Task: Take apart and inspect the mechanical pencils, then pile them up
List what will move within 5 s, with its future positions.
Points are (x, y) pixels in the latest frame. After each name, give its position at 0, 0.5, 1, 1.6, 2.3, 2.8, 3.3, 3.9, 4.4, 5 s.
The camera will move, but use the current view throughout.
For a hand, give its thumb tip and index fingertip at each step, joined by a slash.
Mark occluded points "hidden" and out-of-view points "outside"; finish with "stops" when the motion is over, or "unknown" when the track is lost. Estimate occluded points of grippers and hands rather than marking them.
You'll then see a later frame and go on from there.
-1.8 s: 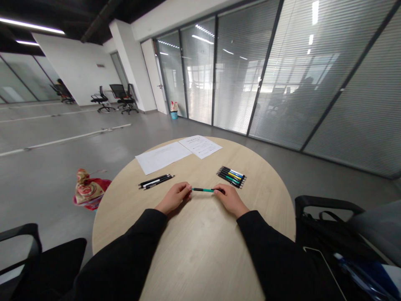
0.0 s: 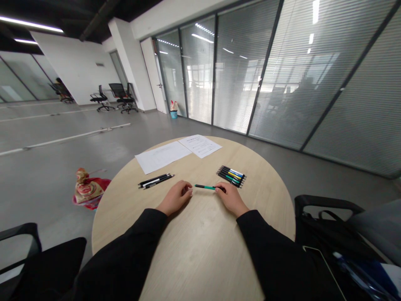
thin refill tube: hidden hidden (192, 184) (184, 177) (195, 185) (201, 189) (206, 193) stops
left hand: (192, 191)/(192, 189) (192, 188)/(192, 191) (186, 184)/(186, 187) (178, 179)/(178, 181) (188, 184)/(187, 187) (192, 188)/(193, 190) (186, 187)/(186, 190) (186, 190)/(185, 192) (179, 186)/(182, 188) (195, 192)/(197, 189)
right hand: (216, 189)/(213, 190) (215, 190)/(212, 192) (217, 188)/(214, 189) (221, 186)/(219, 186) (217, 192)/(217, 190) (214, 192)/(213, 193) (216, 195)/(215, 197) (215, 195)/(214, 196) (225, 187)/(222, 186) (219, 192)/(217, 194)

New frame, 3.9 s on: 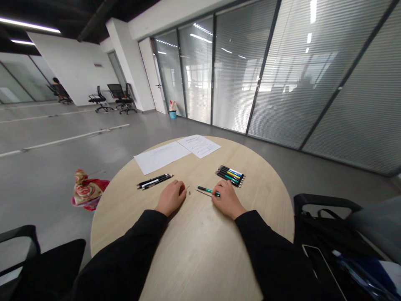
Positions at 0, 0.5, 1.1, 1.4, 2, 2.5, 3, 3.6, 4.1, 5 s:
green and black mechanical pencil: (210, 191) (210, 191) (210, 191) (213, 186) (212, 184) (215, 181) (216, 181) (215, 182) (212, 186) (209, 187)
thin refill tube: (205, 193) (205, 193) (205, 193) (204, 194) (204, 203) (199, 192) (190, 181) (190, 182) (190, 184) (193, 184)
left hand: (185, 190)/(184, 192) (178, 186)/(181, 188) (194, 192)/(196, 190) (197, 197)/(201, 189) (200, 199)/(198, 202) (193, 194)/(195, 198) (186, 187)/(189, 185) (185, 187)/(189, 186) (185, 187)/(189, 186) (188, 187)/(190, 186)
right hand: (214, 195)/(213, 196) (224, 187)/(221, 186) (218, 192)/(216, 194) (220, 188)/(219, 190) (220, 187)/(218, 188) (223, 185)/(220, 185) (223, 184)/(220, 184) (222, 185)/(220, 185) (221, 187)/(217, 187) (218, 188)/(215, 189)

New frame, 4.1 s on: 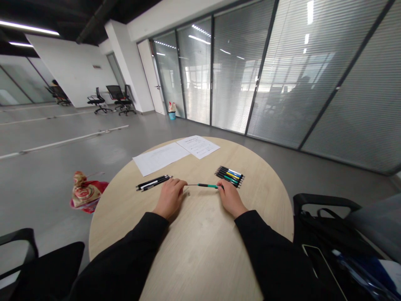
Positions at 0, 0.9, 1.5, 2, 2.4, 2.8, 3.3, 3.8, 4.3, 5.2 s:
left hand: (184, 188)/(188, 187) (187, 188)/(189, 187) (190, 189)/(190, 192) (191, 189)/(192, 193) (189, 188)/(191, 189) (187, 190)/(191, 189) (185, 189)/(188, 192) (181, 189)/(182, 193) (186, 190)/(188, 189) (187, 191)/(191, 190)
right hand: (220, 187)/(216, 188) (217, 189)/(214, 189) (215, 190)/(211, 191) stops

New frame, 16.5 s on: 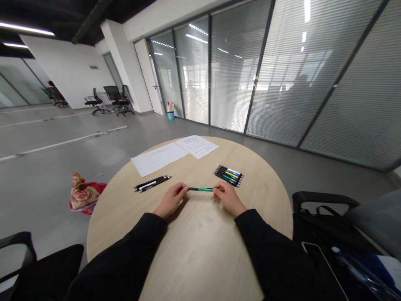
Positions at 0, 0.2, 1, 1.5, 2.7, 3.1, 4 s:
green and black mechanical pencil: (202, 190) (197, 194) (192, 198) stops
small silver pencil tip cone: (187, 188) (183, 185) (189, 180) (194, 179) (191, 180) (190, 180) (183, 178)
left hand: (189, 188)/(187, 194) (186, 184)/(185, 189) (194, 189)/(196, 192) (198, 193)/(197, 197) (196, 193)/(193, 199) (196, 193)/(193, 199) (192, 189)/(192, 192)
right hand: (212, 190)/(213, 192) (205, 200)/(204, 201) (194, 220)/(191, 215) (191, 219)/(193, 218) (194, 219)/(194, 219) (194, 218)/(195, 219) (200, 209)/(194, 197)

